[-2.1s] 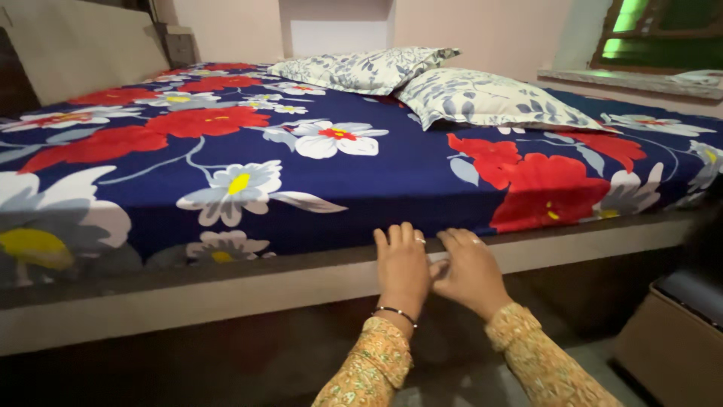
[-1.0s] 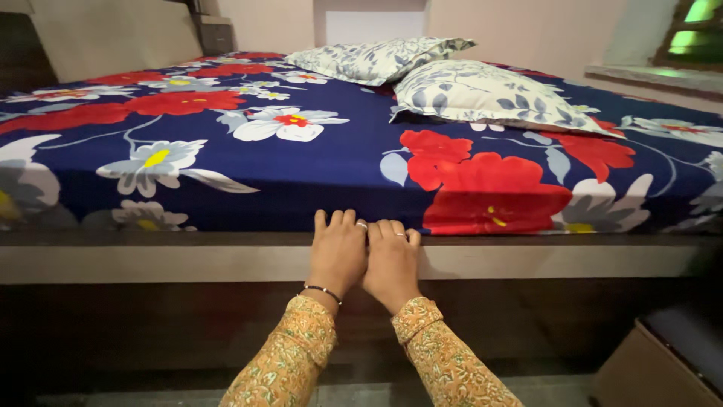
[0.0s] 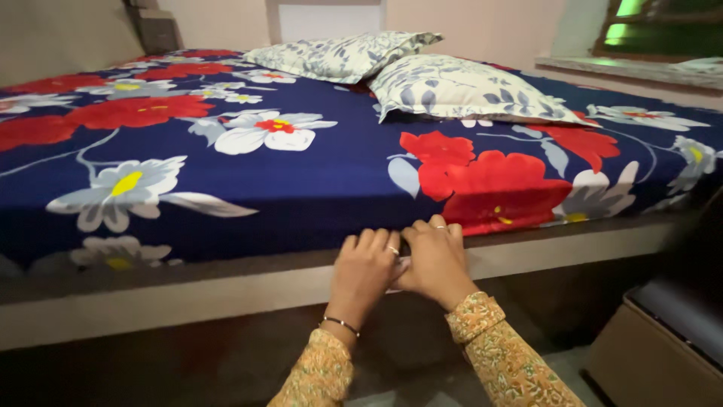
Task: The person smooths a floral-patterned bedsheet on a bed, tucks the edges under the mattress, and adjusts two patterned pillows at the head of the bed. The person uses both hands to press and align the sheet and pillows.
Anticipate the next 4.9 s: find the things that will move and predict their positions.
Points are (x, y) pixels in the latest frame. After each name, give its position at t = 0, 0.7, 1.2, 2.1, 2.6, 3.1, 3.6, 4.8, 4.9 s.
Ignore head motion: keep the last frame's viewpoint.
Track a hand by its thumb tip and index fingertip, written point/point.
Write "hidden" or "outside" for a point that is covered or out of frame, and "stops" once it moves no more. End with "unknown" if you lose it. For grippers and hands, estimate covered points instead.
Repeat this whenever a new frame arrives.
navy floral bedsheet: (345, 153) (351, 150) (357, 147) (352, 148) (354, 151) (355, 154) (351, 150) (359, 159) (360, 161)
left hand: (406, 262)/(392, 243) (427, 263)/(399, 238) (427, 245)/(421, 235) (464, 240)/(447, 225) (463, 230)/(449, 222) (474, 235)/(472, 220) (488, 224)/(477, 222) (504, 240)/(493, 228) (499, 241)/(492, 232)
right hand: (396, 274)/(405, 240) (421, 271)/(434, 226) (420, 268)/(427, 227) (448, 239)/(447, 217) (464, 251)/(479, 215) (475, 234)/(474, 221) (486, 248)/(496, 215) (520, 247)/(515, 216) (519, 246)/(514, 219)

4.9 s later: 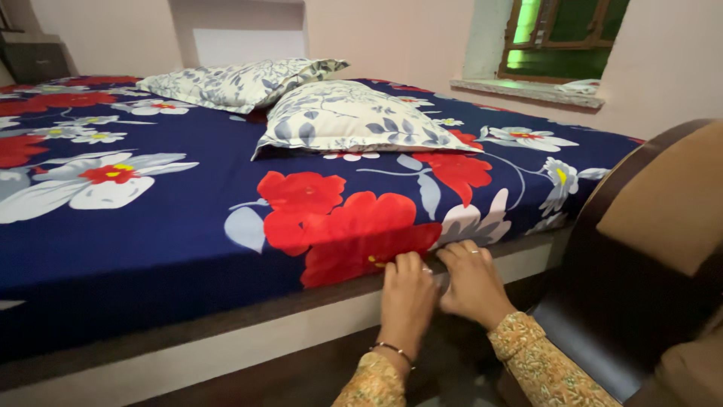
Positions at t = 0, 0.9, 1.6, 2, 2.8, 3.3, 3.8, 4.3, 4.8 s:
navy floral bedsheet: (260, 198) (252, 200) (192, 174) (192, 174) (192, 174) (192, 174) (192, 174) (155, 165) (134, 181)
left hand: (425, 277)/(419, 267) (438, 295)/(422, 259) (354, 190)/(321, 166) (343, 191)/(317, 182) (252, 179)/(244, 167) (265, 181)/(248, 170) (276, 236)/(263, 217) (267, 289)/(252, 260) (239, 298)/(215, 264)
right hand: (445, 282)/(438, 252) (416, 211)/(422, 185) (385, 201)/(397, 179) (351, 169)/(365, 163) (289, 172)/(300, 167) (271, 183)/(279, 180) (283, 242)/(286, 221) (278, 300)/(284, 266) (282, 312)/(288, 273)

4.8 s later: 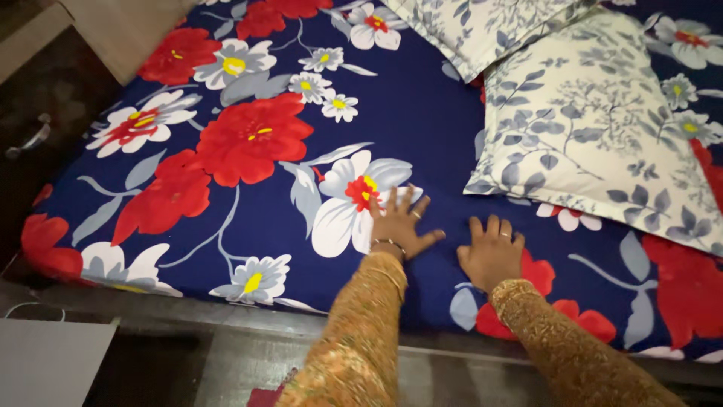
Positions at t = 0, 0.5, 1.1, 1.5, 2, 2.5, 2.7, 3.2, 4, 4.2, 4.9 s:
navy floral bedsheet: (401, 147) (383, 152) (344, 150) (309, 146) (282, 138) (265, 131) (254, 126) (212, 115) (205, 96) (209, 92) (204, 78)
left hand: (442, 235)/(425, 197) (331, 211)/(311, 181) (245, 186)/(226, 163) (197, 179)/(185, 159) (138, 190)/(122, 173) (136, 193)/(107, 187) (133, 196)/(105, 190) (122, 195)/(100, 189) (122, 197)/(99, 191) (122, 194)/(99, 188) (127, 194)/(95, 187)
right hand: (463, 249)/(473, 220) (420, 241)/(449, 219) (321, 223)/(350, 184) (289, 218)/(312, 179) (289, 213)/(309, 176) (231, 221)/(235, 176) (179, 221)/(184, 179) (127, 203)/(115, 178) (123, 200)/(112, 180) (116, 195)/(106, 177) (143, 158)/(146, 134)

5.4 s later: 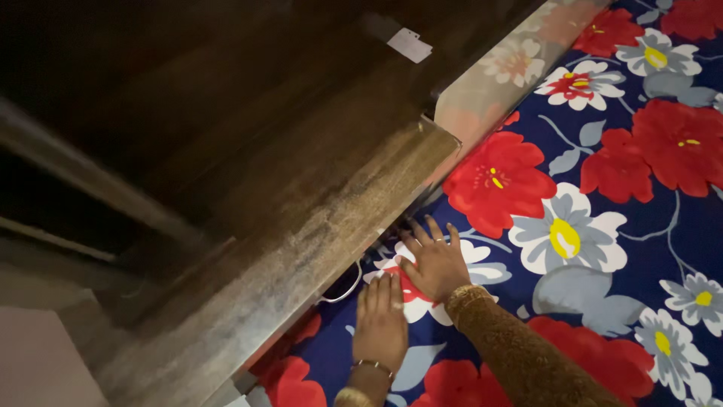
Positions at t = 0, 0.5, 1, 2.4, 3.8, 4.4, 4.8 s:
navy floral bedsheet: (576, 266) (575, 282) (588, 294) (595, 294) (593, 266) (604, 257) (605, 254)
left hand: (398, 310)/(391, 274) (414, 279)/(397, 245) (415, 278)/(397, 250) (436, 238)/(421, 213) (475, 208)/(457, 185) (476, 208)/(457, 186) (483, 207)/(466, 180)
right hand: (401, 261)/(404, 233) (409, 265)/(408, 240) (461, 263)/(492, 233) (560, 281)/(598, 253) (474, 200)/(465, 177) (590, 211)/(625, 188) (546, 193)/(570, 174)

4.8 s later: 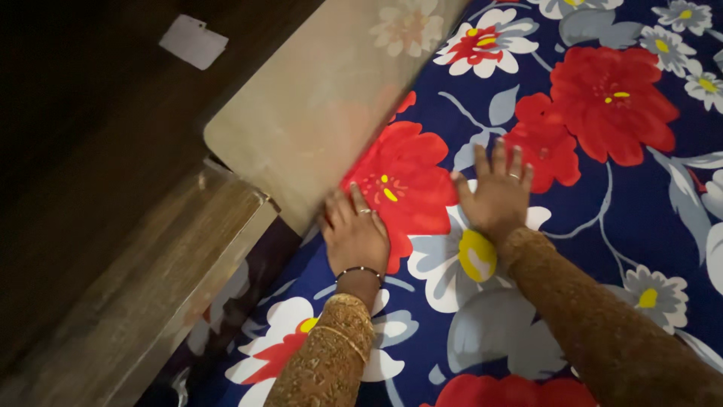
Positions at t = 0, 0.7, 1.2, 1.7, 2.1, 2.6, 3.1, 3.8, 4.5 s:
navy floral bedsheet: (525, 243) (535, 235) (526, 239) (551, 237) (551, 233) (546, 234) (543, 234) (537, 251) (550, 287)
left hand: (378, 211)/(353, 181) (425, 155)/(409, 128) (421, 153)/(405, 123) (546, 196)/(552, 156) (519, 147)/(506, 113) (480, 133)/(441, 97) (459, 131)/(449, 97) (449, 183)/(438, 152) (428, 185)/(411, 155)
right hand: (455, 175)/(481, 145) (426, 195)/(431, 157) (557, 203)/(601, 176) (516, 205)/(532, 171) (509, 207)/(530, 171) (492, 215)/(522, 169) (483, 188)/(513, 147) (485, 225)/(506, 187) (695, 334)/outside

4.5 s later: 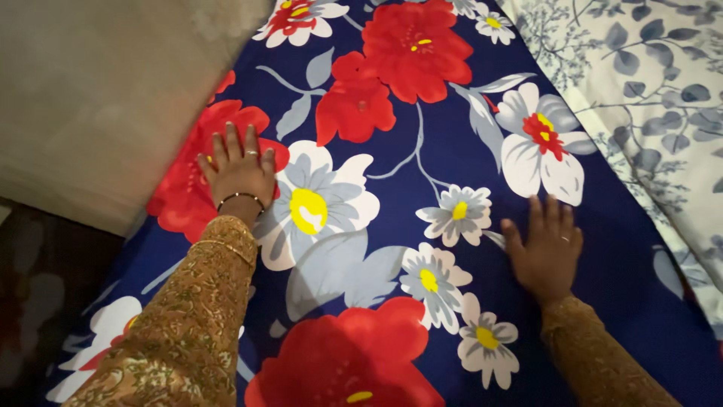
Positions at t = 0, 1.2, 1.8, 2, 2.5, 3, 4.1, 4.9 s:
navy floral bedsheet: (395, 220) (411, 239) (410, 249) (408, 251) (414, 267) (422, 300) (427, 322) (428, 271)
left hand: (268, 154)/(247, 128) (374, 233)/(365, 197) (370, 234)/(362, 199) (367, 235)/(359, 199) (363, 243)/(351, 205) (355, 284)/(337, 243) (325, 326)/(308, 283) (342, 242)/(314, 199)
right hand: (506, 226)/(538, 198) (539, 295)/(575, 269) (419, 279)/(434, 241) (486, 265)/(512, 231) (599, 332)/(639, 311) (376, 366)/(388, 320) outside/(476, 385) outside/(520, 386)

